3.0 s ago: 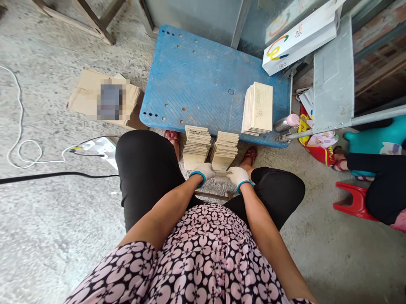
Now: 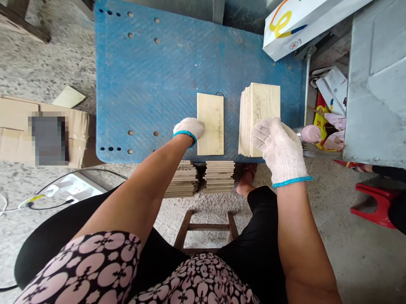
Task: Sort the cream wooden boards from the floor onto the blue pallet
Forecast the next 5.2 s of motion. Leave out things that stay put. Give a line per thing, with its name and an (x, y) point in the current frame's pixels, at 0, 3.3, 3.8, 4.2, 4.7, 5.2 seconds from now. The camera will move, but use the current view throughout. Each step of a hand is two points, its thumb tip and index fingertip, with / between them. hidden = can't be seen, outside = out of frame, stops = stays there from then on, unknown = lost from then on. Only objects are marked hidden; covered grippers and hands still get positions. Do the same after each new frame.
cream wooden board: hidden (219, 203) (218, 204) (220, 206) (197, 216) (180, 190)
right hand: (275, 114)/(266, 125) (269, 135)/(267, 151) (270, 139)/(276, 159) (264, 138)/(260, 150) (223, 167)/(224, 157) (189, 198)/(196, 169)

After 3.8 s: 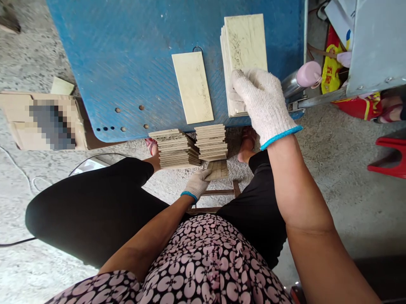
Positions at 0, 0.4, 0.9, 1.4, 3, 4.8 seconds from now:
cream wooden board: (217, 171) (216, 171) (184, 173) (159, 150) (174, 124) (196, 84)
left hand: (209, 180)/(212, 171) (212, 177)/(214, 178) (175, 183)/(168, 191) (136, 159)/(139, 161) (164, 129)/(169, 129) unknown
right hand: (233, 71)/(245, 97) (227, 72)/(228, 92) (186, 115)/(193, 109) (169, 157)/(176, 132) (164, 141)/(188, 100) (186, 92)/(208, 81)

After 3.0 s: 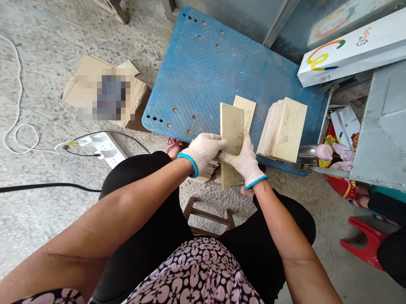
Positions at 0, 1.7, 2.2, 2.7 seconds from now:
cream wooden board: (232, 145) (244, 122) (242, 122) (240, 121)
right hand: (218, 155)/(244, 132) (232, 122)/(251, 123) (230, 122)/(247, 121) (245, 124)/(258, 122)

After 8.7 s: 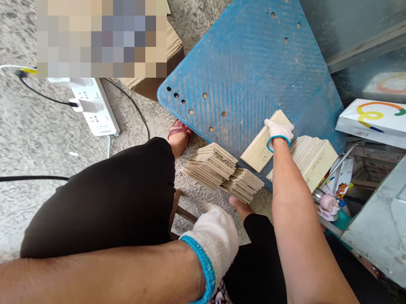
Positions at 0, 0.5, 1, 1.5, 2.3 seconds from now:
right hand: (267, 123)/(288, 128) (266, 163)/(282, 161) (226, 193)/(254, 197) (229, 190)/(254, 197) (260, 257)/(295, 241)

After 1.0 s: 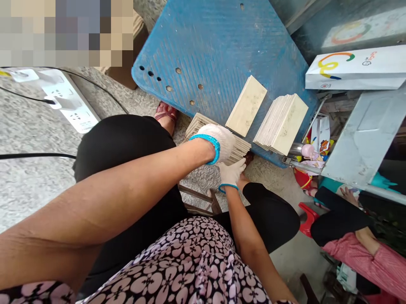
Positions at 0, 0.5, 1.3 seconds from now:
left hand: (228, 154)/(224, 149) (229, 155)/(224, 150) (231, 185)/(231, 182)
right hand: (217, 161)/(244, 161) (219, 157)/(244, 160) (249, 189)/(278, 176)

